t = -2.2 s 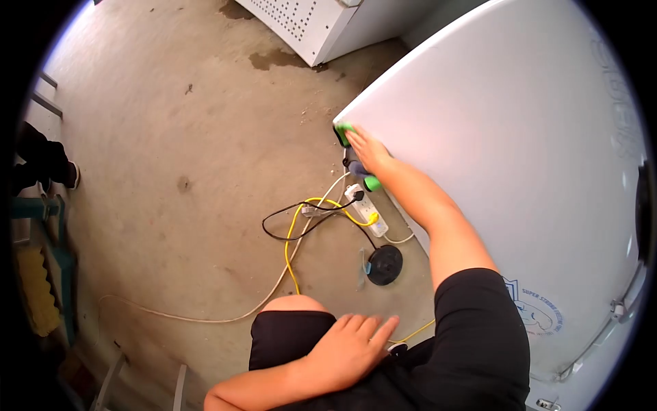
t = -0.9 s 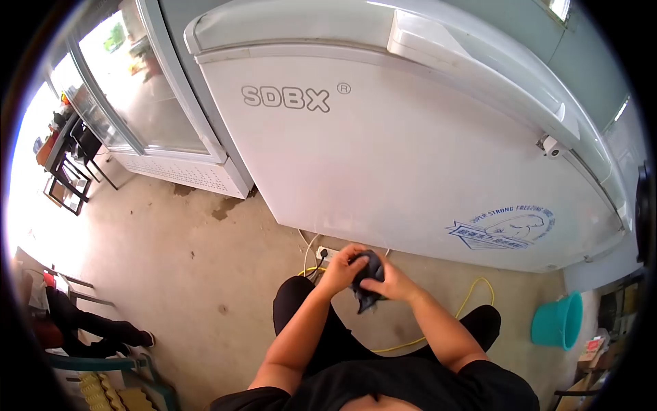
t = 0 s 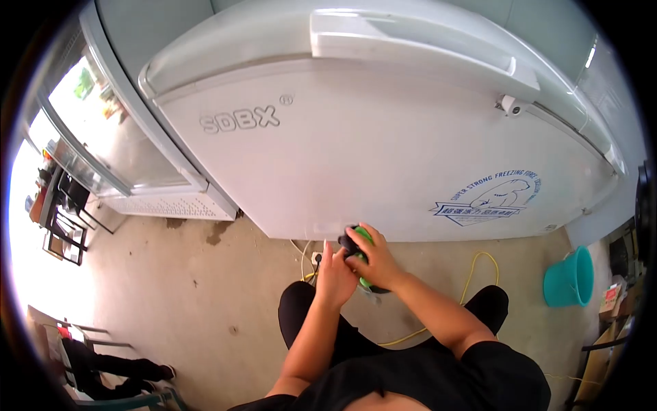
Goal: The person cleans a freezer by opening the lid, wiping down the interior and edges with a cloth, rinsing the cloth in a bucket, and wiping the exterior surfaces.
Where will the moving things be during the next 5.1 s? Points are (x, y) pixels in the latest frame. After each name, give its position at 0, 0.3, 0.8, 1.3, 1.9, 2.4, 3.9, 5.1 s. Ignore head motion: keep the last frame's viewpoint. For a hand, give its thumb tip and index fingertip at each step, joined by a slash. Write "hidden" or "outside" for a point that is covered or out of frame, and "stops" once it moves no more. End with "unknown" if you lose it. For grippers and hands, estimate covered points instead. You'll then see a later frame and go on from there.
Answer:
green and dark grey cleaning cloth: (357, 245) (340, 131) (490, 160) (412, 134) (488, 134) (513, 193) (585, 186) (604, 189)
left hand: (329, 245)/(356, 238) (243, 163)/(221, 143) (192, 44)/(194, 35) (186, 48)/(186, 38) (182, 52)/(181, 39) (188, 51)/(182, 37) (595, 141)/(594, 116) (579, 118)/(575, 93)
right hand: (352, 257)/(355, 228) (334, 166)/(333, 137) (469, 160)/(488, 143) (398, 156)/(400, 138) (476, 147)/(494, 132) (518, 186)/(529, 193) (579, 186)/(589, 188) (602, 186)/(608, 190)

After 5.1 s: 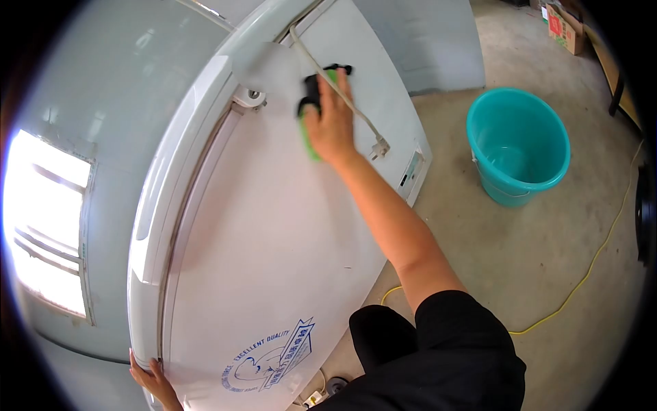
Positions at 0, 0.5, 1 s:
green and dark grey cleaning cloth: (320, 103) (384, 189) (361, 88)
right hand: (310, 114)/(326, 81) (384, 179)/(397, 169) (353, 97)/(366, 68)

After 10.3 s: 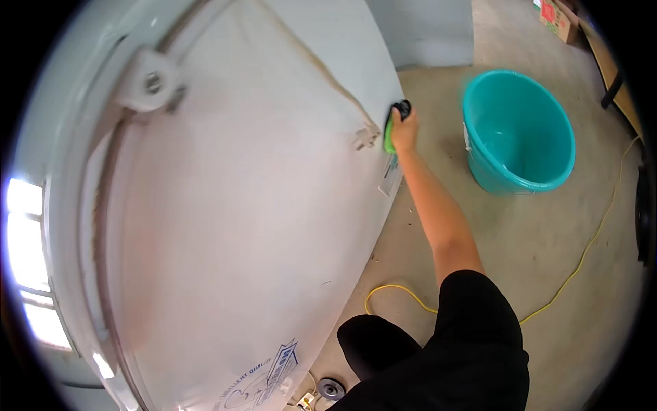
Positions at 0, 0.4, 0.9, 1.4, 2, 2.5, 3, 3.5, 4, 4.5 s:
green and dark grey cleaning cloth: (395, 123) (356, 168) (170, 175) (308, 275) (262, 354) (344, 233) (327, 290) (358, 252) hidden hidden
left hand: (136, 410)/outside outside/(119, 407) outside outside outside stops
right hand: (389, 112)/(402, 108) (350, 162)/(367, 153) (173, 195)/(147, 156) (297, 266)/(317, 249) (248, 355)/(264, 339) (340, 223)/(358, 211) (325, 282)/(340, 267) (356, 242)/(371, 232) unknown

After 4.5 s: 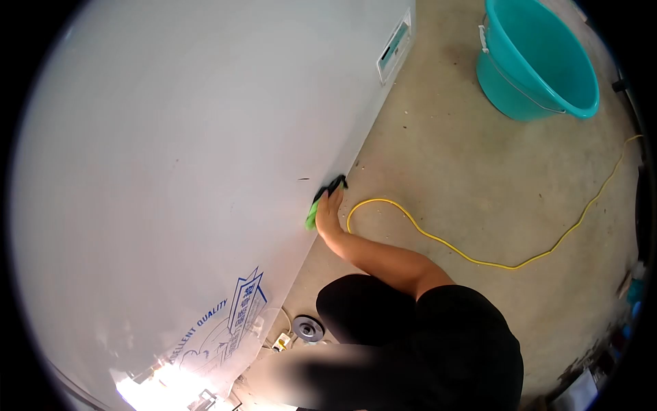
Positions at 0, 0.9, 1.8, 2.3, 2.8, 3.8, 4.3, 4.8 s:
green and dark grey cleaning cloth: hidden (340, 119) (189, 105) (177, 299) (208, 348) (230, 374) (232, 372) (242, 358)

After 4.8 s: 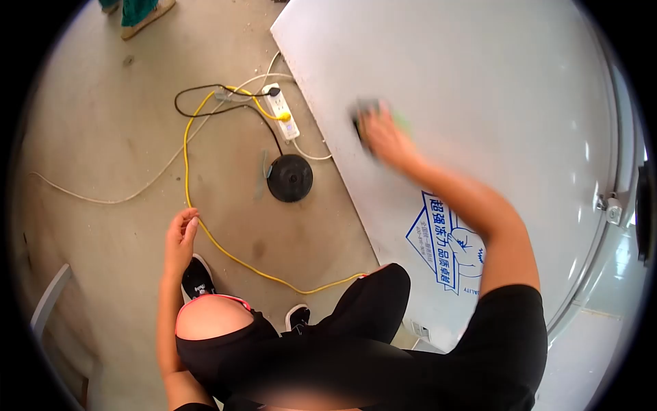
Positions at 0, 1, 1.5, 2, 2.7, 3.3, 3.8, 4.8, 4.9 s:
green and dark grey cleaning cloth: (376, 123) (379, 214) (359, 182) (341, 152) (370, 213) (420, 242) (424, 235) (427, 270) (416, 266)
left hand: (194, 220)/(195, 212) (178, 218)/(178, 208) (179, 221)/(178, 211) (180, 223)/(180, 214) (182, 231)/(182, 220) (406, 249)/(383, 210) (398, 245)/(384, 233) (429, 237)/(439, 242) (422, 241)/(442, 249)
right hand: (377, 144)/(369, 127) (374, 222)/(366, 211) (352, 191)/(346, 177) (339, 172)/(334, 159) (364, 223)/(361, 214) (446, 216)/(429, 215) (458, 229)/(449, 222) (453, 261)/(439, 249) (438, 251)/(432, 238)

